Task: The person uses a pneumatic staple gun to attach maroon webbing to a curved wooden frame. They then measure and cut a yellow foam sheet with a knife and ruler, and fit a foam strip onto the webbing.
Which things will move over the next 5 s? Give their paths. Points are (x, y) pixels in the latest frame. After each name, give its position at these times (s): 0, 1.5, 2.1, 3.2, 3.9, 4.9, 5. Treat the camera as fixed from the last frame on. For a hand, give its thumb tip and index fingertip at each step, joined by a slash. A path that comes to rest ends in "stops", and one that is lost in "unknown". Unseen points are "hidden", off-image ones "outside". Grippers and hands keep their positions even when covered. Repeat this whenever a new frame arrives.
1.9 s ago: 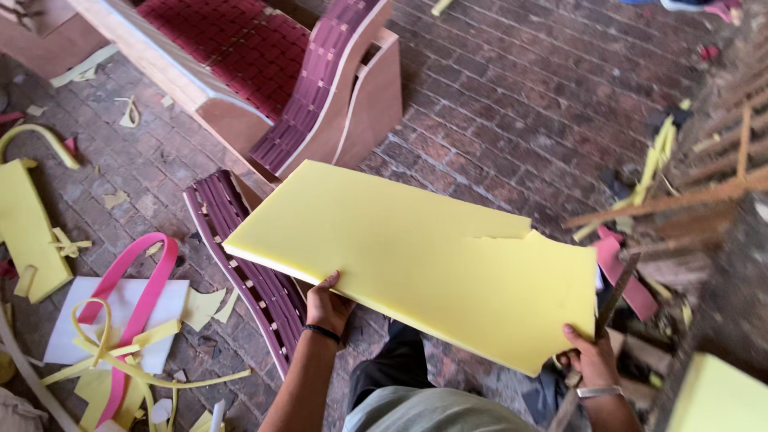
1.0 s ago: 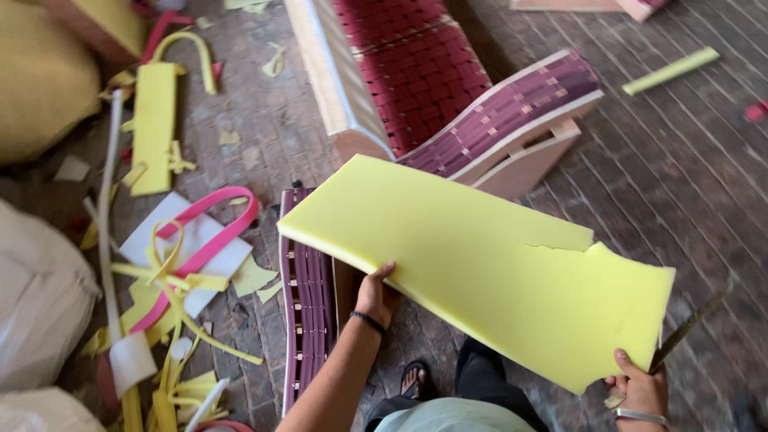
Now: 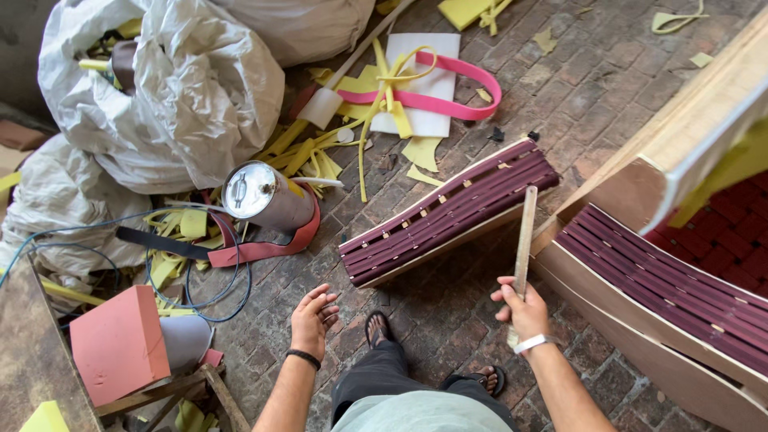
long metal blade knife: (524, 254) (416, 160) (424, 205) (446, 236) (484, 236) (453, 206) (456, 191)
thick yellow foam strip: (384, 74) (384, 74) (379, 81) (406, 176) (466, 235) stops
left hand: (321, 296)/(325, 287) (383, 185)/(387, 182) (392, 131)/(390, 128) (400, 189)/(414, 191) (446, 210)/(450, 204) stops
right hand: (504, 286)/(500, 281) (395, 179)/(396, 179) (400, 205)/(401, 208) (400, 251)/(401, 252) (464, 252)/(475, 254) (448, 224)/(461, 223) (447, 213)/(458, 211)

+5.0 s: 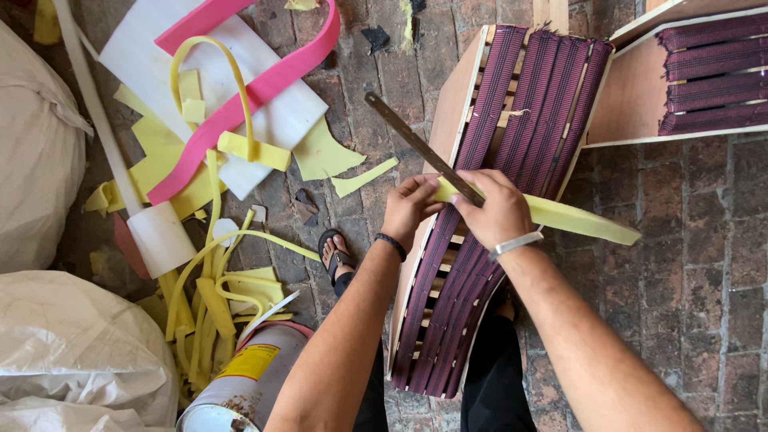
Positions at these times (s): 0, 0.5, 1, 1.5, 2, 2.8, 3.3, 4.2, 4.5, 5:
long metal blade knife: (430, 156) (429, 156) (480, 159) (488, 146) (482, 142) (544, 163) (559, 173) (576, 174) (553, 151) (551, 154)
thick yellow foam strip: (536, 210) (541, 213) (541, 218) (539, 218) (538, 223) (532, 221) (533, 225) (535, 223) (526, 224) (522, 223)
left hand: (431, 184)/(436, 179) (445, 185)/(446, 187) (442, 189)/(451, 187) (397, 204)/(406, 202) (449, 189)/(437, 175) (438, 180)/(433, 174) (428, 191)/(423, 180) (455, 216)/(416, 185) stops
right hand: (455, 200)/(462, 179) (444, 201)/(454, 184) (464, 181)/(463, 180) (462, 181)/(461, 180) (481, 203)/(485, 181) (538, 211)/(545, 199) (563, 229)/(555, 207) (558, 209)/(549, 201) (544, 208)/(540, 207) (540, 208)/(533, 204)

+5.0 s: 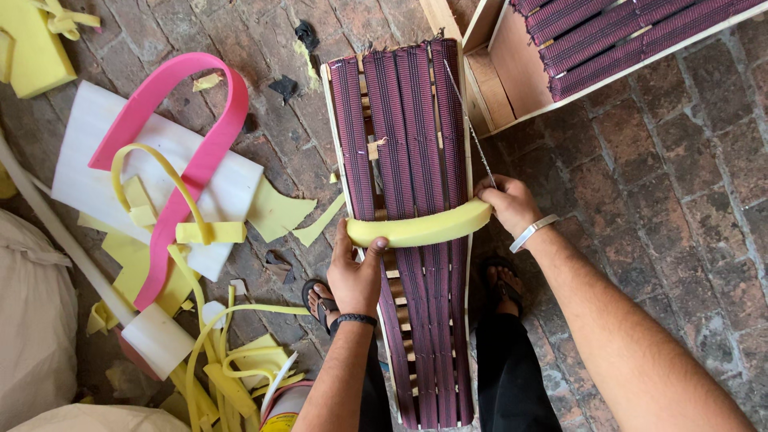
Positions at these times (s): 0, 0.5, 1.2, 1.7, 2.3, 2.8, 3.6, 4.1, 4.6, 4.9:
long metal blade knife: (473, 134) (474, 133) (533, 152) (534, 252) (427, 336) outside outside outside outside outside
thick yellow foam strip: (444, 226) (446, 228) (470, 230) (473, 279) (322, 422) outside outside outside outside outside
left hand: (387, 239)/(341, 220) (387, 242)/(340, 220) (381, 248)/(349, 229) (385, 343)/(357, 344) outside outside outside outside outside outside
right hand: (483, 192)/(475, 191) (483, 193)/(476, 193) (504, 194)/(531, 192) (504, 248)/(486, 245) (342, 223)/(363, 237) outside outside outside outside outside

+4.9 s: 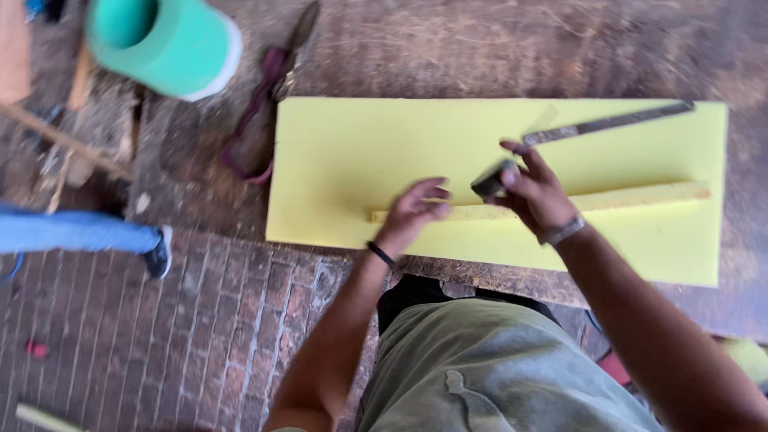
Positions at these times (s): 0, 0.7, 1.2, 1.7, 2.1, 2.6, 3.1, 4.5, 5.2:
thick yellow foam strip: (546, 204) (546, 204) (546, 204) (546, 204) (546, 204) (546, 204) (546, 204) (546, 204) (533, 218)
tape measure: (494, 181) (476, 261) (475, 257) (491, 270) (527, 272) (552, 238) (557, 234) (542, 275) (636, 338)
left hand: (443, 206)/(441, 184) (459, 266)/(454, 259) (449, 245)/(448, 230) (463, 251)/(465, 244) (437, 230)/(438, 227) (373, 216)/(367, 208) (380, 218)/(372, 211) (453, 250)/(450, 242) (485, 231)/(486, 207)
right hand: (512, 179)/(507, 152) (465, 277)/(468, 247) (458, 255)/(470, 238) (471, 260)/(472, 248) (503, 260)/(509, 250) (530, 228)/(541, 228) (534, 221)/(544, 219) (514, 262)/(515, 255) (641, 301)/(602, 298)

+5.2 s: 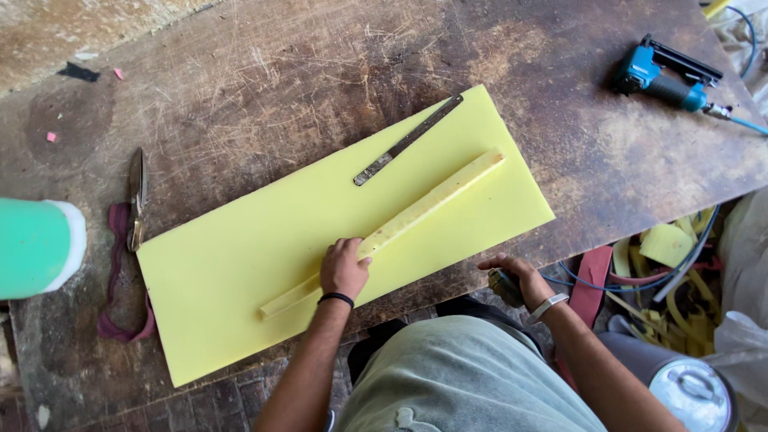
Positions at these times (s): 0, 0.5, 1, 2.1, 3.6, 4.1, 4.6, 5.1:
long metal blade knife: (408, 140) (408, 140) (425, 137) (437, 92) (343, 236) (415, 195) (391, 231) (346, 314)
thick yellow foam strip: (384, 234) (130, 266) outside hidden (221, 401) stops
rectangular yellow foam sheet: (342, 234) (342, 234) (342, 234) (297, 172) (359, 184) stops
tape measure: (506, 287) (424, 220) (395, 196) (398, 209) (351, 297) (275, 304) (273, 304) (283, 303)
left hand: (369, 260)/(359, 239) (165, 337)/(129, 343) (152, 408)/(112, 414) (240, 213)/(234, 237) (367, 304)/(351, 295) (289, 298)/(287, 298) (286, 292)/(284, 293) (296, 295)/(291, 297)
right hand: (502, 253)/(480, 265) (400, 204)/(399, 199) (372, 183)/(388, 174) (386, 177)/(381, 172) (357, 289)/(367, 287) (411, 235)/(420, 234) (403, 264)/(403, 254) (364, 347)/(371, 326)

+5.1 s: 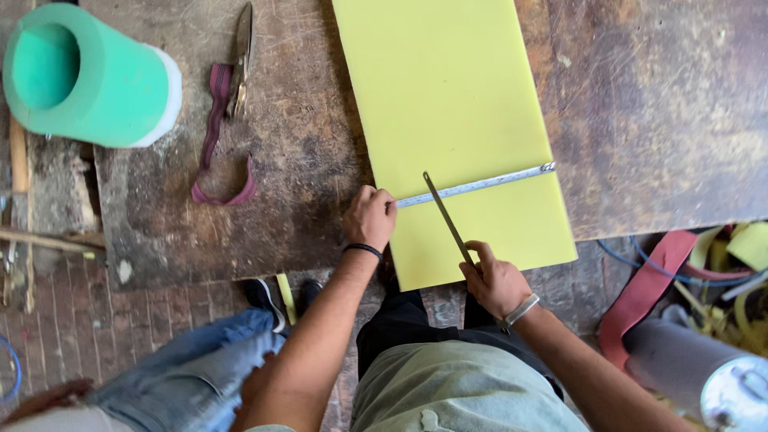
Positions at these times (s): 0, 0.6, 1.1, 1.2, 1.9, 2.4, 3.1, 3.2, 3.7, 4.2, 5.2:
long metal blade knife: (454, 230) (430, 264) (426, 260) (431, 271) (439, 145) (410, 105) (386, 77) (385, 78) (384, 78) (403, 132) (328, 159)
tape measure: (378, 208) (391, 206) (388, 201) (386, 201) (343, 2) outside (347, 8) (347, 7) (350, 5) (356, 23) (282, 175)
left hand: (393, 203)/(388, 204) (403, 203)/(399, 204) (401, 199)/(399, 200) (399, 199)/(398, 201) outside outside (359, 1)/(355, 3) (359, 1)/(356, 4) outside/(358, 0) (368, 13)/(367, 15) (302, 180)/(299, 158)
right hand: (466, 268)/(472, 250) (436, 302)/(439, 275) (435, 302)/(438, 275) (438, 307)/(438, 281) (437, 173)/(442, 153) (405, 113)/(414, 98) (387, 95)/(390, 75) (388, 94)/(392, 74) (386, 97)/(391, 77) (395, 138)/(405, 124) (324, 193)/(330, 186)

